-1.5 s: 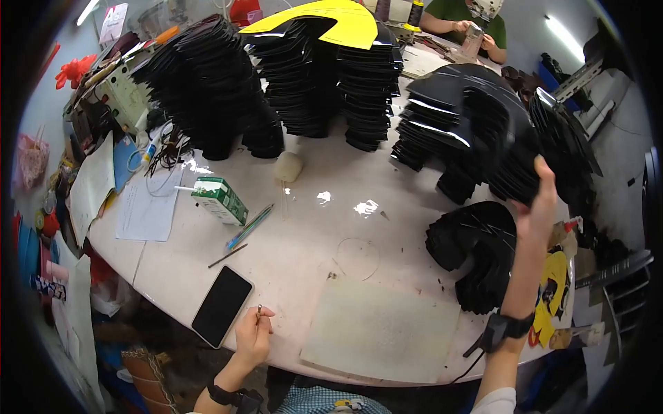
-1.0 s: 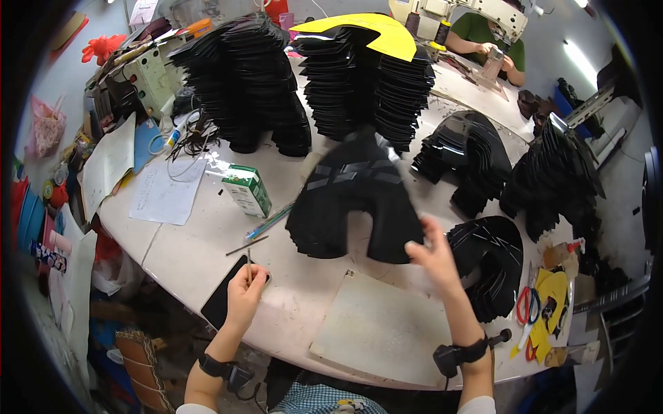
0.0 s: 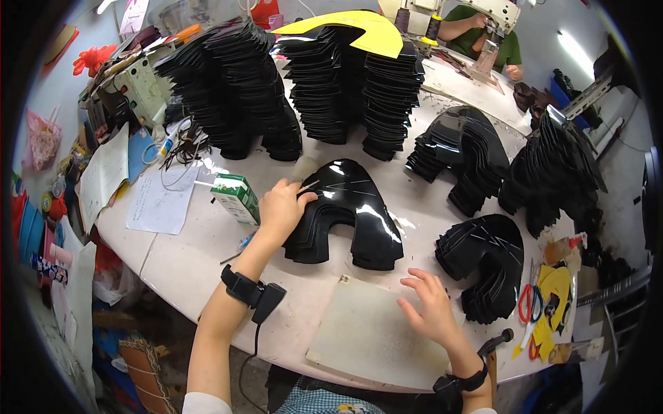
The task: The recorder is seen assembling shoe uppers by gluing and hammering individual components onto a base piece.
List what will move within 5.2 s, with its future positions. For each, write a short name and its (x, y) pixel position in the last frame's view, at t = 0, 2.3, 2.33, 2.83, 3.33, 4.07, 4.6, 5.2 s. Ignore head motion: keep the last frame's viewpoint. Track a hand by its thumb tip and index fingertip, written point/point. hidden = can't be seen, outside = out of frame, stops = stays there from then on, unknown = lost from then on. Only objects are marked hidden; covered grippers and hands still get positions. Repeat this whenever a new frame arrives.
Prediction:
stack of glossy black shoe uppers: (344, 203) (340, 207) (340, 207) (369, 244) stops
thin metal hole punch: (307, 186) (312, 178) (312, 178) (298, 193) (283, 211) (287, 281) (301, 309) (321, 345)
black U-shaped shoe upper: hidden hidden hidden hidden (329, 288) (361, 369) outside outside
black U-shaped shoe upper: hidden hidden hidden (337, 214) (338, 227) (328, 301) (327, 201) (334, 203)
left hand: (315, 195)/(301, 188) (315, 193)/(307, 177) (315, 192)/(307, 177) (311, 220)/(312, 214) (297, 222)/(296, 211) (306, 299)/(288, 280) (289, 185)/(291, 158) (334, 360)/(332, 347)
right hand: (402, 302)/(406, 283) (357, 219)/(376, 199) (357, 218)/(376, 199) (365, 215)/(378, 202) (373, 313)/(367, 307) (400, 351)/(403, 351) (424, 408)/(434, 401) (421, 402)/(413, 399)

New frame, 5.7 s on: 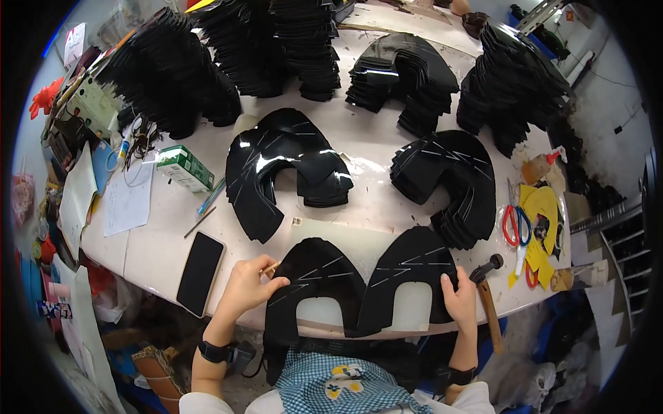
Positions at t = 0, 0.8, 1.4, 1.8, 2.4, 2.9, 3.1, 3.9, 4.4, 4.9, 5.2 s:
thin metal hole punch: (271, 268) (303, 289) (307, 293) (281, 279) (278, 272) (280, 272) (283, 274) (269, 272) (293, 276) (280, 265) (272, 258)
wooden-handled hammer: (484, 285) (491, 284) (389, 309) (357, 311) (355, 313) (355, 313) (355, 313) (396, 304) (396, 309) (343, 321) (442, 297)
left hand: (287, 280)/(276, 270) (302, 293)/(305, 283) (306, 298)/(307, 284) (295, 289)/(294, 285) (286, 280)/(287, 277) (286, 278)/(289, 276) (287, 278)/(291, 276) (280, 276)/(283, 275) (300, 282)/(300, 280) (305, 291)/(308, 284) (287, 265)/(291, 265)
right hand: (445, 275)/(447, 272) (488, 298)/(497, 293) (388, 325)/(392, 314) (366, 330)/(366, 308) (369, 331)/(366, 309) (370, 331)/(366, 309) (370, 330)/(366, 308) (388, 330)/(387, 305) (393, 334)/(394, 311) (361, 331)/(358, 312) (433, 327)/(431, 309)

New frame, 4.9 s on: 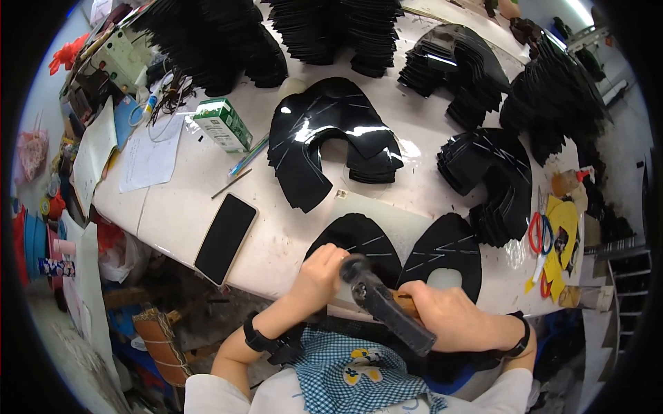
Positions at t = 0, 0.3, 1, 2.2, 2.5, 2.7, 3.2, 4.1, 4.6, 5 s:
thin metal hole punch: (319, 237) (312, 229) (426, 229) (420, 226) (436, 236) (436, 237) (445, 260) (361, 229) (291, 250) (297, 270)
wooden-handled hammer: (390, 304) (479, 292) (487, 300) (521, 297) (513, 301) (511, 300) (531, 323) (514, 290) stops
black U-shaped shoe upper: (355, 241) (355, 241) (355, 241) (355, 241) (355, 241) (355, 241) (355, 241) (355, 241) (346, 253) (315, 309)
black U-shaped shoe upper: (445, 249) (445, 249) (445, 249) (445, 249) (445, 249) (445, 249) (445, 249) (445, 249) (439, 299) (366, 264)
left hand: (340, 268)/(345, 261) (327, 239)/(331, 239) (427, 241)/(429, 242) (421, 239)/(428, 237) (436, 247)/(439, 245) (436, 248)/(439, 247) (437, 261)/(446, 258) (358, 250)/(366, 246) (297, 251)/(297, 258) (324, 284)/(317, 280)
right hand: (400, 317)/(401, 297) (464, 321)/(464, 303) (475, 318)/(479, 306) (501, 318)/(514, 294) (496, 319)/(503, 302) (496, 317)/(503, 302) (493, 332)/(499, 318) (474, 273)/(490, 257) (467, 299)/(460, 274) (400, 266)/(426, 232)

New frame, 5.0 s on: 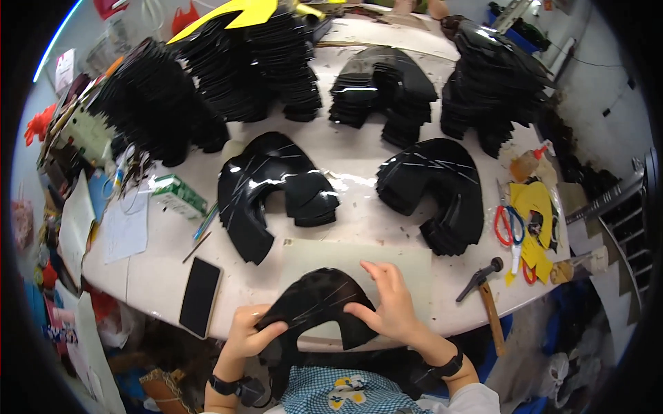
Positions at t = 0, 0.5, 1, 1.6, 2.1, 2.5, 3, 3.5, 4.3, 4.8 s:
thin metal hole punch: (259, 315) (226, 200) (251, 229) (306, 284) (320, 265) (269, 147) (279, 213) (292, 276) (283, 262) (270, 289)
black U-shaped shoe upper: (280, 347) (439, 176) hidden hidden hidden hidden hidden hidden hidden hidden
black U-shaped shoe upper: (319, 300) (444, 167) (438, 164) stops
black U-shaped shoe upper: hidden hidden hidden hidden hidden hidden hidden (341, 296) (306, 291) (306, 291)
black U-shaped shoe upper: hidden hidden hidden (333, 311) (364, 307) (392, 336) (370, 360) (427, 328) (397, 281) (401, 277)
black U-shaped shoe upper: (267, 171) (267, 171) (265, 180) (336, 300) (364, 276) (323, 180) (270, 169) stops
left hand: (285, 324)/(280, 321) (235, 196)/(231, 191) (242, 210)/(227, 200) (330, 298)/(346, 281) (340, 274)/(345, 276) (277, 158)/(279, 167) (356, 353)/(371, 326) (294, 286)/(296, 280) (284, 271)/(287, 261) (283, 288)/(285, 292)
right hand: (352, 296)/(367, 261) (482, 191)/(494, 176) (441, 226)/(453, 200) (361, 283)/(369, 267) (399, 302)/(402, 310) (448, 378)/(470, 362) (403, 358)/(404, 358) (490, 341)/(493, 328) (433, 276)/(440, 253) (492, 291)/(497, 290)

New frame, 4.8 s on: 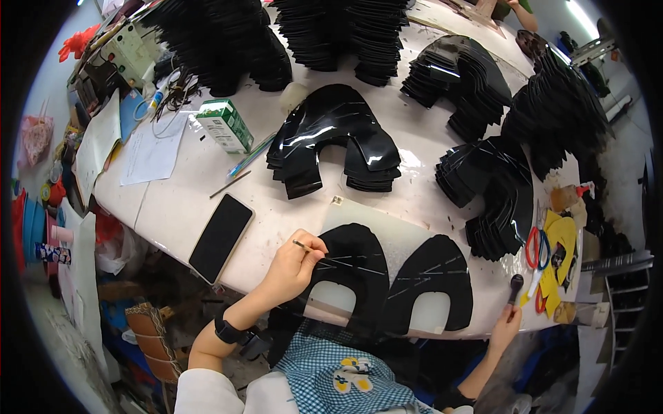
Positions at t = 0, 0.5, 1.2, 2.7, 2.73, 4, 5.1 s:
thin metal hole punch: (305, 246) (308, 244) (334, 263) (322, 260) (308, 247) (421, 273) (419, 256)
wooden-handled hammer: (512, 300) (442, 312) (389, 290) (438, 303) (451, 306) (483, 318) (494, 323)
left hand: (320, 248)/(320, 252) (314, 252)/(319, 250) (321, 265)/(330, 254) (325, 269)/(331, 262) (322, 262)/(326, 257) (412, 273)/(419, 273) (419, 267)/(424, 267)
right hand: (506, 307)/(510, 307) (433, 331)/(440, 318) (390, 321)/(392, 289) (428, 329)/(428, 301) (436, 331)/(438, 304) (463, 335)/(470, 315) (477, 338)/(483, 319)

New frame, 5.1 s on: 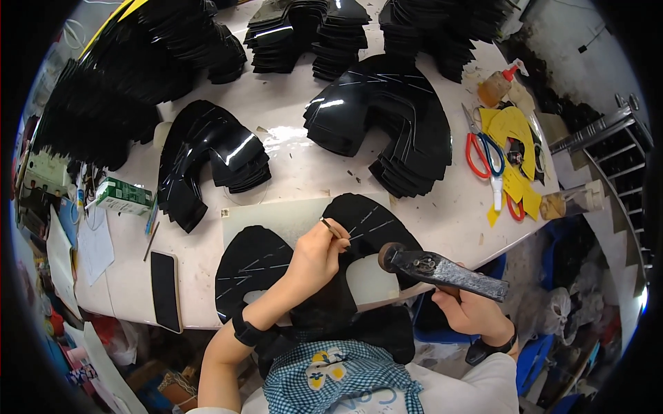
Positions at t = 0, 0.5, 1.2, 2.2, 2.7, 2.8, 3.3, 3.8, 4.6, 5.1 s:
thin metal hole punch: (331, 229) (348, 242) hidden (220, 269) (189, 280) (190, 263) (155, 174) (165, 162) (168, 134) (182, 134)
wooden-handled hammer: (442, 274) (443, 278) (468, 234) (456, 239) stops
black U-shaped shoe upper: (256, 264) (256, 264) (256, 264) (238, 317) (341, 175) (394, 98) hidden hidden hidden hidden
black U-shaped shoe upper: (365, 228) (365, 228) (365, 228) (268, 270) (348, 161) (397, 86) (379, 93) stops
left hand: (338, 239)/(342, 238) (349, 246)/(347, 242) (345, 260)/(350, 263) (220, 277)/(230, 286) (209, 276)/(215, 267) (211, 262)/(215, 256) (164, 168)/(165, 170) (178, 159)/(166, 163) (178, 135)/(172, 133) (184, 139)/(170, 138)
right hand: (434, 294)/(433, 269) (431, 296)/(434, 274) (472, 246)/(479, 231) (290, 278)/(296, 255) (396, 180)/(402, 157) (443, 93)/(449, 78) (335, 357)/(317, 317) (329, 322)/(326, 311) (334, 311)/(331, 302) (332, 312)/(329, 304)

